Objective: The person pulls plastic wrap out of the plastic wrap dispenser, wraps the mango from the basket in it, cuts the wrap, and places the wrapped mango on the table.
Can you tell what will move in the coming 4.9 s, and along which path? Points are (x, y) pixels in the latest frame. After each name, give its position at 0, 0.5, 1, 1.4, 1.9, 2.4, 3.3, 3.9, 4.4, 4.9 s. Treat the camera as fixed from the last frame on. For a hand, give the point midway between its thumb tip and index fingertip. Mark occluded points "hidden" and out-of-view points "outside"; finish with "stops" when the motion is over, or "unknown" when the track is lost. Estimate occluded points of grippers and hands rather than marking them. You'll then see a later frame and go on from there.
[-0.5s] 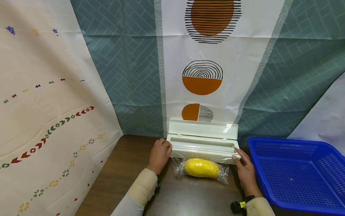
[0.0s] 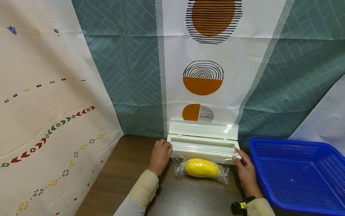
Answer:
left hand: (170, 147) (170, 146) (170, 146) (170, 147) (169, 148) (174, 147) (194, 164) stops
right hand: (234, 152) (234, 152) (234, 152) (234, 152) (234, 152) (234, 152) (217, 157) (208, 165) stops

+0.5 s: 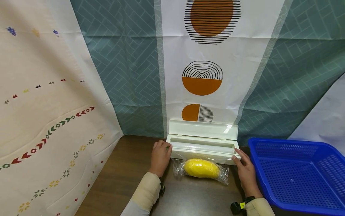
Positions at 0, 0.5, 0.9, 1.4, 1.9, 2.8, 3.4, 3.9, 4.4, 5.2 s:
left hand: (170, 147) (170, 147) (170, 148) (169, 148) (173, 147) (193, 164) (193, 165) (193, 165) (194, 165) (195, 169)
right hand: (234, 152) (234, 152) (234, 152) (234, 152) (234, 152) (216, 158) (208, 165) (207, 166) stops

